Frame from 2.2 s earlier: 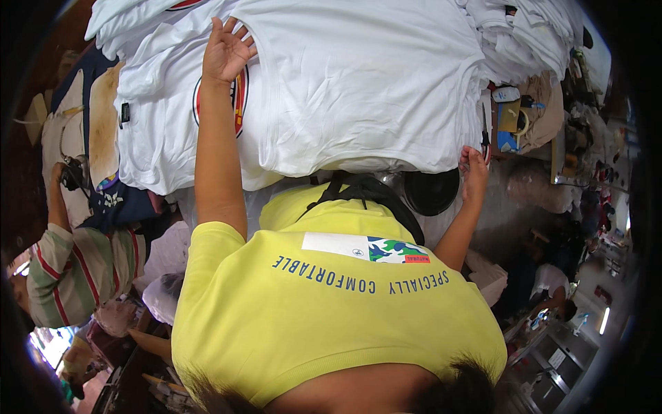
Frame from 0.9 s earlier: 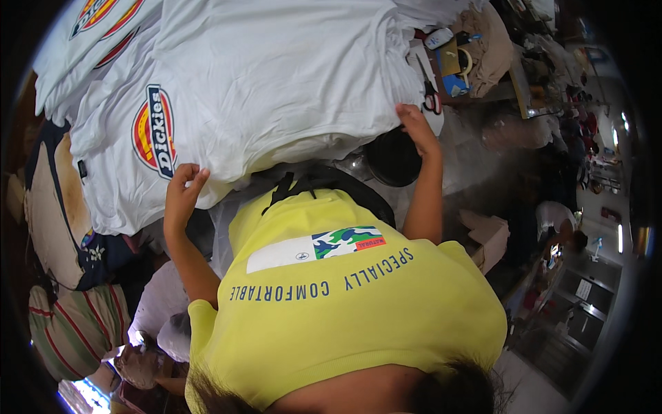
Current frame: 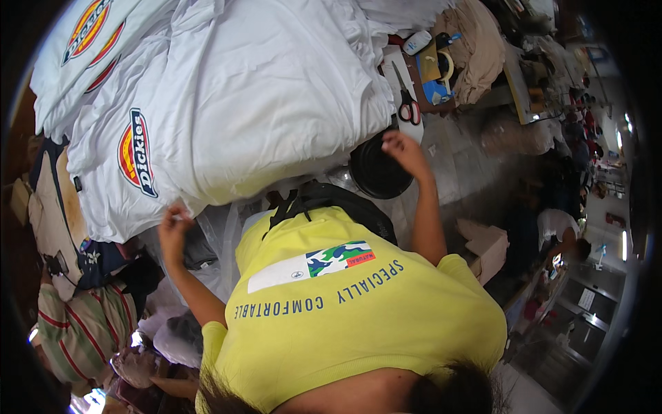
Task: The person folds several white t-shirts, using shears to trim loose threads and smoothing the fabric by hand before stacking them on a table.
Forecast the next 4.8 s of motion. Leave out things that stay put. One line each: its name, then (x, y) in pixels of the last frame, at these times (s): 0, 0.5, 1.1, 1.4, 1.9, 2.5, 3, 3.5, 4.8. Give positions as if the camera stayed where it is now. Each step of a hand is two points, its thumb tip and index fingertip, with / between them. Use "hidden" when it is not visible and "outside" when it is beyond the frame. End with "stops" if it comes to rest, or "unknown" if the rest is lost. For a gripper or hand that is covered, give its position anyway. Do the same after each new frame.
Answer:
white Dickies t-shirt: (277, 95) (257, 87) (270, 109) (261, 99) (260, 103) (266, 96) (255, 94) (236, 79) (254, 90)
left hand: (186, 216)/(182, 204) (122, 186)/(113, 170) (171, 232)/(172, 222) (217, 133)/(212, 110) (163, 75)/(147, 63) (151, 54)/(149, 55) (130, 57)/(130, 59) (103, 73)/(110, 75) (102, 100)/(109, 100)
right hand: (384, 148)/(385, 141) (407, 84)/(400, 69) (406, 157)/(398, 148) (284, 102)/(278, 78) (310, 13)/(310, 0) outside outside outside (409, 13)/(400, 20)

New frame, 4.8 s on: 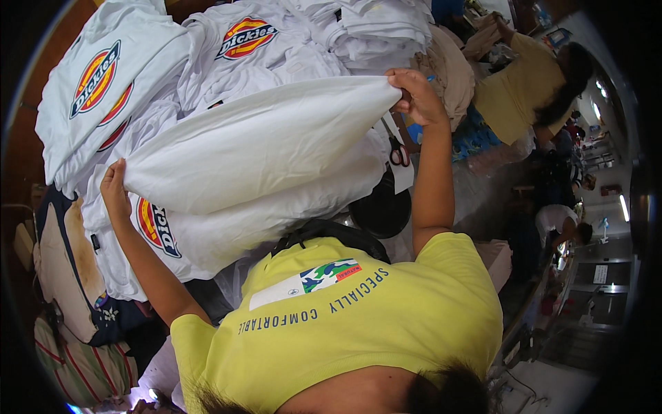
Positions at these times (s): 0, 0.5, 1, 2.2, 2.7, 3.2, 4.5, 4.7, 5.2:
white Dickies t-shirt: (264, 155) (256, 166) (254, 134) (277, 149) (275, 148) (276, 161) (310, 182) (308, 227) (265, 179)
left hand: (119, 162)/(125, 162) (113, 166)/(117, 164) (105, 135)/(102, 138) unknown
right hand: (392, 77)/(385, 84) (377, 97)/(378, 97) (339, 27)/(344, 27) (339, 78)/(347, 64) (377, 133)/(380, 129) (364, 198)/(363, 187) (466, 149)/(468, 144) (456, 107)/(449, 98) (375, 131)/(365, 130)

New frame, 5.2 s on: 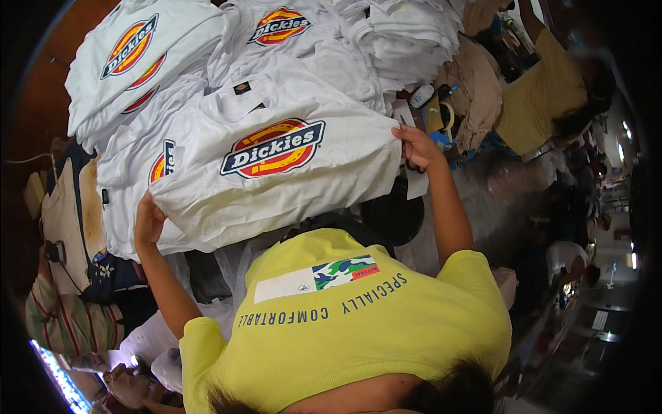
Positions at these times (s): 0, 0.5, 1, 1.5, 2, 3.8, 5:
white Dickies t-shirt: (277, 160) (298, 172) (243, 15) (283, 144) (283, 151) (278, 148) (276, 148)
left hand: (150, 192)/(162, 180) (52, 261)/(39, 235) unknown
right hand: (394, 130)/(385, 129) (534, 126)/(535, 96) outside (396, 174)/(398, 167) (391, 169)/(391, 156) (306, 145)/(303, 121) (364, 99)/(369, 97)

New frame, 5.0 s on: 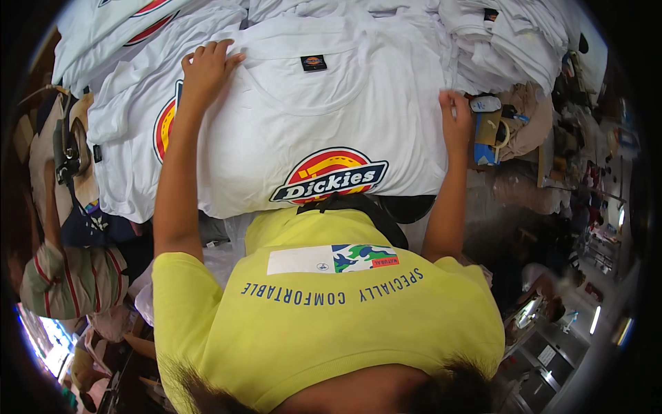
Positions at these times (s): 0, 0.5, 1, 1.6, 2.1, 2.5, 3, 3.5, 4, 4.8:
white Dickies t-shirt: (326, 119) (341, 129) (343, 128) (334, 138) (323, 139) (330, 161) (326, 175) (325, 164) (330, 162) (321, 228)
left hand: (237, 56)/(231, 42) (220, 51)/(205, 46) (211, 201)/(205, 196) (189, 221)/(186, 214) (192, 208)/(192, 201) (196, 223)/(186, 215) (256, 163)/(256, 142) (250, 70)/(233, 73) (228, 73)/(217, 67) (190, 279)/(190, 248)
right hand: (439, 95)/(443, 92) (439, 183)/(442, 181) (434, 182)/(430, 186) (434, 195)/(429, 196) (414, 202)/(414, 191) (445, 204)/(446, 196) (375, 173)/(374, 152) (394, 77)/(401, 71) (412, 92)/(424, 82) (512, 182)/(501, 156)

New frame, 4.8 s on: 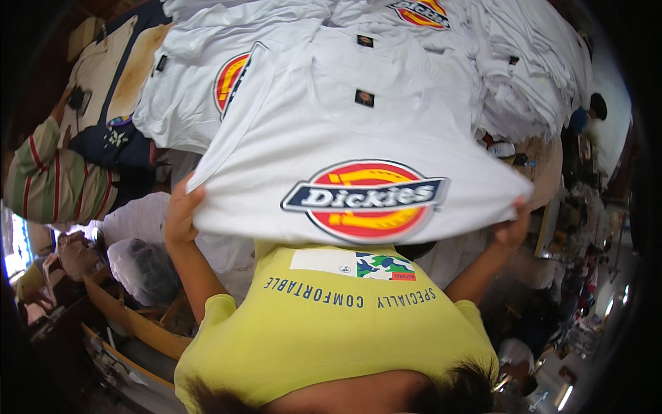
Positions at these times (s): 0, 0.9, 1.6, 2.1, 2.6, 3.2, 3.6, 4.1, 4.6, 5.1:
white Dickies t-shirt: (357, 160) (217, 82) (235, 82) stops
white Dickies t-shirt: (388, 50) (388, 50) (386, 132) (429, 226) (405, 229) (376, 116) (372, 116) (377, 123) (390, 110) (390, 102)
left hand: (196, 191)/(208, 171) (193, 200)/(198, 190) (340, 130)/(338, 121) (312, 158)/(303, 136) (242, 213)/(250, 164) (258, 36)/(249, 20) (251, 135)/(247, 132) (236, 123)/(232, 122) (224, 91)/(233, 81) (292, 93)/(293, 81)
right hand: (515, 198)/(508, 179) outside (437, 161)/(449, 161) (542, 274)/(547, 261) (559, 295)/(565, 275) (496, 124)/(506, 120) (444, 206)/(443, 204) (453, 215)/(449, 214) (472, 201)/(472, 193) (465, 190)/(468, 182)

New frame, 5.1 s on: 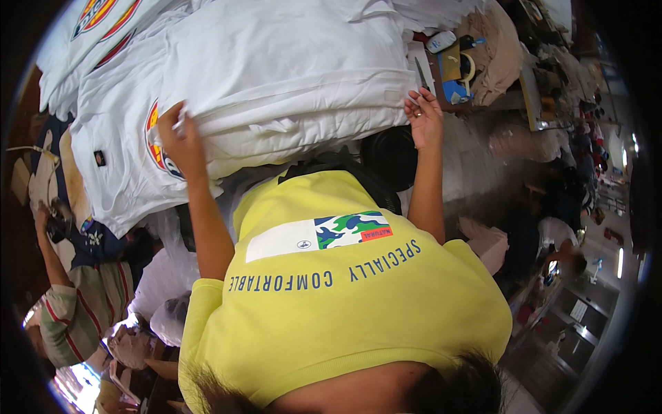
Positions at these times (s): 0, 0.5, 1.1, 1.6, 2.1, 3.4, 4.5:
white Dickies t-shirt: (290, 57) (273, 55) (288, 60) (299, 74) (293, 72) (305, 67) (307, 63)
left hand: (188, 115)/(181, 104) (257, 100)/(262, 92) (283, 116)/(282, 107) (293, 46)/(285, 49) (298, 48)/(287, 52) (320, 14)/(304, 16) (309, 43)/(306, 33)
right hand: (419, 99)/(419, 89) (382, 81)/(385, 73) (385, 105)/(384, 100) (388, 141)/(388, 138) (385, 77)/(385, 75) (389, 58)/(393, 54) (418, 58)/(422, 53)

